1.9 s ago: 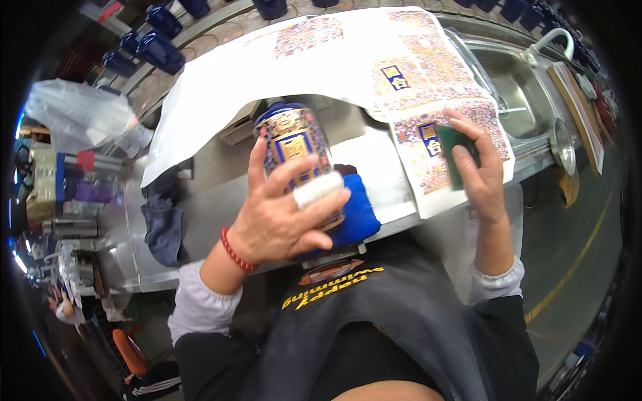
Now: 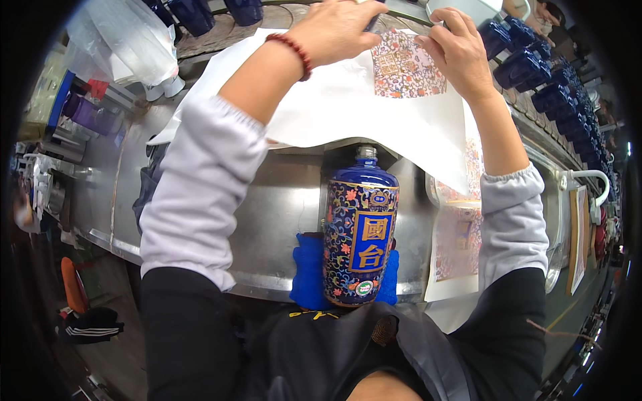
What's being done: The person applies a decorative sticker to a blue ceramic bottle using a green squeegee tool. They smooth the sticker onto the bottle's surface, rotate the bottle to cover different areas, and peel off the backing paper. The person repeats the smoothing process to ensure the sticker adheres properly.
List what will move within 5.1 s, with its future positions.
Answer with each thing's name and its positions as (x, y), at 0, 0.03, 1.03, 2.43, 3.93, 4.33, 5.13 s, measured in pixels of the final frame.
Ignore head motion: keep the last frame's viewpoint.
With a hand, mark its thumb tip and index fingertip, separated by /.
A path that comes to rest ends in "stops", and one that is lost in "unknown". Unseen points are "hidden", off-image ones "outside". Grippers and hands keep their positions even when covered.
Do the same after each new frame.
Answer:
floral decal sticker with gold characters: (407, 65) (406, 64) (370, 18) (142, 281) (513, 266) (506, 230) (539, 228)
large white backing paper: (346, 100) (345, 100) (353, 89) (271, 58) hidden hidden hidden
left hand: (375, 43)/(382, 12) (377, 42)/(383, 14) outside (123, 279)/(121, 273) (542, 233)/(536, 227) (538, 201)/(528, 191) (534, 188)/(531, 175)
right hand: (423, 39)/(432, 36) (422, 39)/(434, 37) (446, 67)/(452, 71) outside (505, 289)/(530, 277) (521, 238)/(558, 233) (575, 229)/(573, 216)

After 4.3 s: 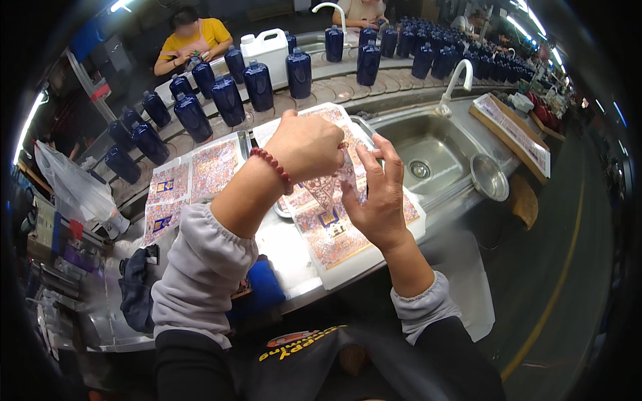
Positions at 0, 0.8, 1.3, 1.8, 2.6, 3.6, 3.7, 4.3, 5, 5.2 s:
blue ceramic bottle: (242, 288) (242, 288) (242, 288) (242, 288) (242, 288) (242, 288) (242, 288) (208, 259) (218, 257) (207, 262)
green squeegee: hidden (418, 170) (439, 161) hidden hidden hidden hidden hidden hidden hidden
floral decal sticker with gold characters: (326, 190) (364, 163) (391, 143) (392, 161) (406, 182) (431, 169) (443, 176) (454, 139) (287, 168) (240, 205)
left hand: (330, 150)/(325, 152) (324, 145)/(324, 140) (335, 143)/(352, 148) (377, 135)/(374, 135) (397, 149)/(392, 153) (166, 270)/(167, 261) (195, 310)/(181, 289) (247, 304)/(203, 270) (249, 303)/(212, 255) (249, 306)/(190, 251)
right hand: (345, 185)/(358, 148) (403, 127)/(389, 122) (435, 121)/(419, 119) (442, 180)/(440, 167) (417, 171)/(424, 166) (433, 161)/(442, 161) (437, 164)/(448, 163) (450, 109)/(456, 106) (287, 132)/(308, 123) (240, 162)/(260, 148)

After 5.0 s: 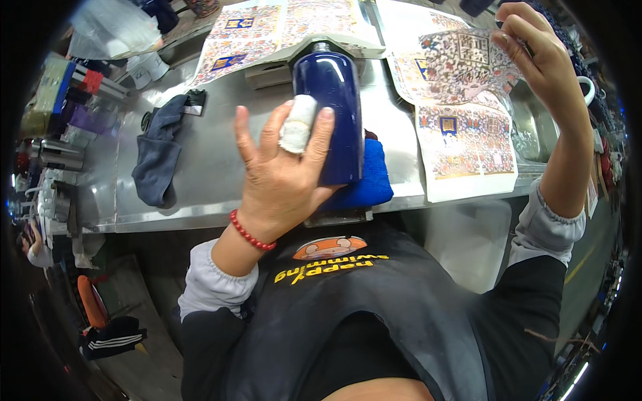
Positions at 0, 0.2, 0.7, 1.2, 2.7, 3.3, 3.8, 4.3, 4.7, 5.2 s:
blue ceramic bottle: (329, 115) (327, 117) (314, 100) (314, 100) (303, 103) (299, 100) (291, 105) (292, 104) stops
green squeegee: hidden hidden hidden hidden hidden hidden (391, 121) (384, 128) (390, 146) (393, 130)
floral decal sticker with gold characters: (466, 66) (435, 73) (354, 139) (334, 132) (347, 111) (349, 107) (332, 112) (323, 112) stops
left hand: (336, 183)/(328, 111) (355, 188)/(324, 93) (298, 112)/(292, 112) (296, 89)/(295, 98) (349, 168)/(305, 95) (346, 169)/(302, 93) (335, 199)/(289, 102) (318, 171)/(295, 97) (313, 170)/(293, 97) (311, 168)/(289, 94)
right hand: (492, 41)/(509, 49) (476, 39)/(500, 45) (394, 77)/(419, 80) (349, 77)/(369, 78) (386, 89)/(373, 83) (396, 88)/(384, 81) (377, 98)/(368, 97) (368, 102)/(370, 116) (365, 129)/(368, 132) (365, 145)/(371, 124)

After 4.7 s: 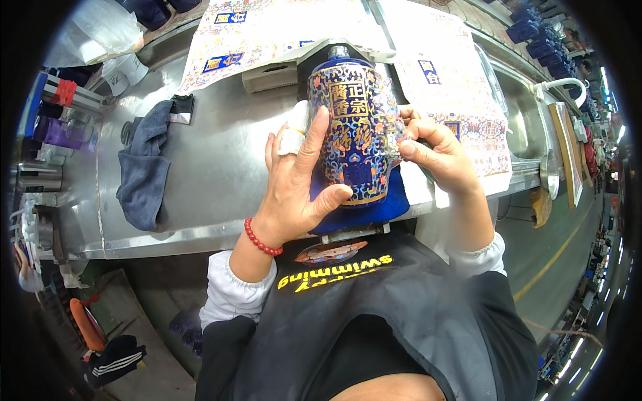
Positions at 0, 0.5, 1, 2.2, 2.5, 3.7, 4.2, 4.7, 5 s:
blue ceramic bottle: (349, 130) (354, 133) (352, 133) (337, 130) (339, 124) (332, 130) (338, 129) stops
green squeegee: (424, 168) (423, 150) hidden hidden hidden hidden hidden hidden hidden
left hand: (353, 197)/(325, 112) (352, 195)/(322, 109) (352, 209)/(306, 114) (372, 202)/(336, 127) (382, 157)/(329, 84) (361, 174)/(301, 101) (369, 189)/(313, 118) (366, 200)/(311, 122) (371, 201)/(313, 122)
right hand: (400, 150)/(400, 151) (395, 163)/(400, 141) (389, 215)/(390, 182) (381, 147)/(363, 95) (377, 137)/(361, 86) (381, 136)/(370, 85) (381, 155)/(367, 96) (376, 160)/(371, 94) (376, 164)/(372, 97)

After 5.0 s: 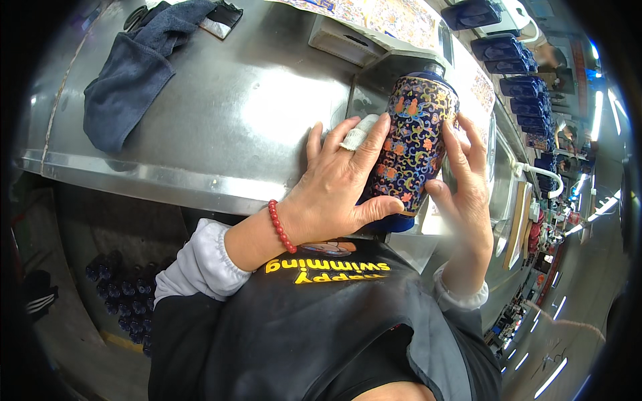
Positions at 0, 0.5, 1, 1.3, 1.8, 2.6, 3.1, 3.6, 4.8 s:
blue ceramic bottle: (414, 142) (412, 143) (410, 143) (411, 143) (410, 143) (418, 145) (407, 147) (405, 147) (424, 154)
floral decal sticker with gold characters: (419, 146) (417, 146) (415, 147) (416, 147) (414, 147) (419, 153) (406, 153) (405, 152) (422, 158)
left hand: (401, 213)/(380, 115) (400, 224)/(377, 121) (398, 215)/(379, 120) (397, 215)/(378, 119) (392, 208)/(375, 120) (423, 205)/(431, 103) (407, 178)/(407, 86) (375, 224)/(413, 141) (392, 231)/(422, 131)
right hand: (420, 182)/(441, 125) (420, 189)/(445, 120) (416, 197)/(445, 120) (414, 199)/(443, 122) (413, 197)/(443, 123) (424, 167)/(448, 124) (417, 157)/(439, 114) (427, 166)/(444, 126) (372, 234)/(405, 194)

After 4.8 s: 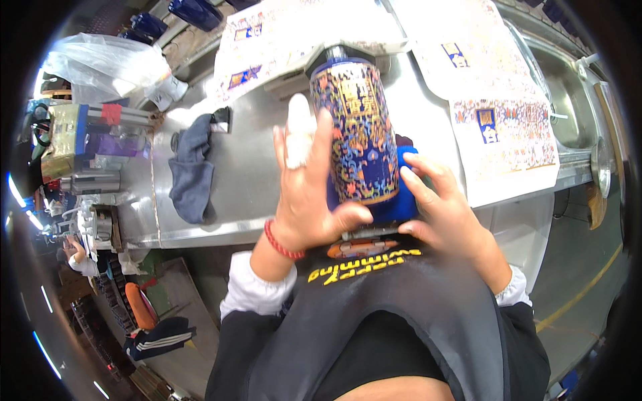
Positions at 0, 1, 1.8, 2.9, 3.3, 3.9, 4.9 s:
green squeegee: hidden hidden (415, 173) (414, 172) (414, 166) (415, 164) (420, 196)
floral decal sticker with gold characters: (356, 132) (355, 134) (343, 135) stops
left hand: (380, 217)/(332, 113) (349, 158)/(309, 90) (375, 215)/(341, 138) (373, 229)/(361, 176) (373, 229)/(361, 178) (372, 225)/(353, 152) (375, 241)/(371, 186)
right hand: (404, 226)/(399, 172) (375, 144)/(373, 76) (390, 199)/(389, 131) (387, 205)/(377, 145) (386, 197)/(377, 136) (390, 203)/(379, 139) (411, 223)/(387, 182)

